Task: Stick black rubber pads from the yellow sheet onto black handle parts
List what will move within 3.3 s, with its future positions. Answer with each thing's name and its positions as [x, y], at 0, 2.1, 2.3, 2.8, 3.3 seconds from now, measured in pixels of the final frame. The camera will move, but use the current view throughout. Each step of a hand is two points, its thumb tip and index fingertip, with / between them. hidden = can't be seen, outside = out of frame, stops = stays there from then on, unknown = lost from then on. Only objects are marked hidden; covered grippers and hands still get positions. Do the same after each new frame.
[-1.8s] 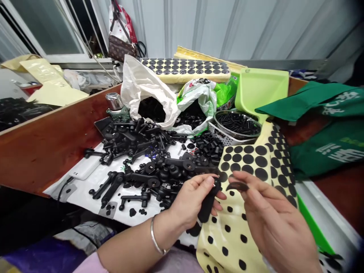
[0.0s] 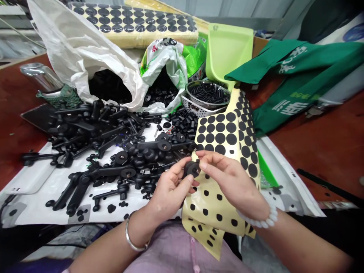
black plastic handle: [190, 173] [52, 190] stops
black rubber ring pad: [194, 168] [62, 176] stops
right hand: [199, 161]/[201, 170] [226, 142]/[223, 143] [224, 147]/[221, 147] [224, 146]/[223, 152] [223, 147]/[224, 153]

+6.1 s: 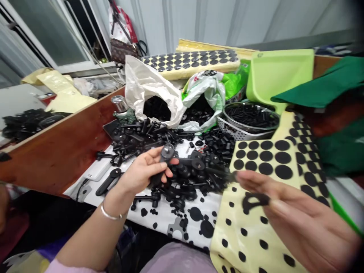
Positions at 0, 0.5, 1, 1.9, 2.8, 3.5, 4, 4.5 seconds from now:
black plastic handle: [162, 163] [216, 195] [218, 203] [217, 201] [220, 200] [193, 209] [92, 178] [120, 177]
black rubber ring pad: [254, 201] [241, 204] [235, 206] [228, 202] [228, 201] [197, 208] [97, 174] [117, 170]
left hand: [169, 164]/[171, 150] [225, 212]/[224, 182] [229, 223]/[236, 190] [230, 215]/[234, 189] [230, 211]/[229, 191] [194, 207]/[198, 196] [107, 172]/[104, 168] unknown
right hand: [271, 200]/[265, 202] [255, 200]/[239, 190] [247, 202]/[247, 209] [235, 198]/[245, 211] [238, 198]/[244, 196] unknown

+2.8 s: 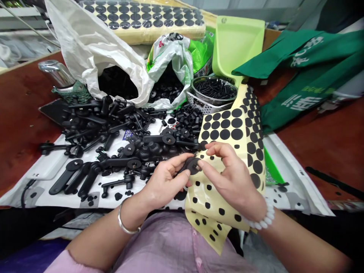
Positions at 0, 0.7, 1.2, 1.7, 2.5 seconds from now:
yellow sheet of black pads: [223, 155] [223, 155] [223, 155] [223, 155] [229, 162]
black plastic handle: [188, 167] [162, 179] [12, 175] [66, 166] [66, 166]
black rubber ring pad: [193, 165] [165, 178] [28, 169] [64, 160] hidden
left hand: [194, 173]/[195, 157] [161, 177]/[167, 167] [59, 167]/[54, 163] unknown

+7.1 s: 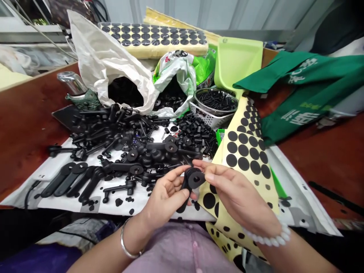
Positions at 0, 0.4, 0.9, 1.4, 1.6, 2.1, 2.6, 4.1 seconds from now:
yellow sheet of black pads: [246, 167] [246, 167] [246, 167] [246, 167] [246, 167] [246, 167] [246, 167] [247, 181]
black plastic handle: [187, 188] [188, 186] [189, 184] [190, 184] [191, 185] [61, 179] [70, 177] hidden
black rubber ring pad: [196, 179] [196, 179] [194, 177] [194, 178] [193, 179] [83, 169] hidden hidden
left hand: [195, 189]/[191, 167] [197, 192]/[192, 168] [196, 183]/[191, 169] [195, 182]/[191, 170] [195, 180]/[192, 173] [84, 171]/[88, 163] [76, 171]/[71, 162] [228, 202]/[231, 174]
right hand: [204, 173]/[203, 179] [204, 172]/[199, 173] [200, 172]/[203, 182] [202, 172]/[204, 177] [196, 174]/[199, 173] unknown

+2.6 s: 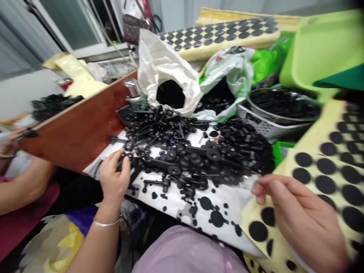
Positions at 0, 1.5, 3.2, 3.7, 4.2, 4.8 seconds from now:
yellow sheet of black pads: [318, 193] [352, 230] [336, 207] stops
black plastic handle: hidden hidden hidden [155, 128] [162, 150] [232, 192]
black rubber ring pad: hidden [299, 219] hidden hidden [263, 197] [250, 197]
left hand: [127, 160]/[125, 151] [292, 243]/[303, 207] [162, 144]/[167, 134] [160, 133]/[157, 126] [168, 142]/[170, 134] [241, 209]/[241, 177]
right hand: [273, 178]/[262, 181] [312, 214]/[302, 218] unknown

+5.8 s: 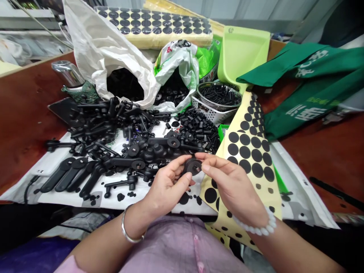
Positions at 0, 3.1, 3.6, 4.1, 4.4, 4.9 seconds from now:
yellow sheet of black pads: [249, 168] [249, 168] [256, 193] [253, 193] [251, 185] [248, 187]
black rubber ring pad: hidden [234, 164] [235, 165] [233, 165] [232, 166] [238, 173]
left hand: [195, 174]/[192, 157] [140, 171]/[140, 157] [236, 195]/[227, 163] [237, 194]/[225, 164] [237, 196]/[225, 164] [238, 195]/[234, 162]
right hand: [202, 164]/[202, 171] [262, 164]/[260, 165] [239, 162]/[237, 160] [237, 159]/[236, 165] [238, 164]/[236, 171] [240, 175]/[239, 179]

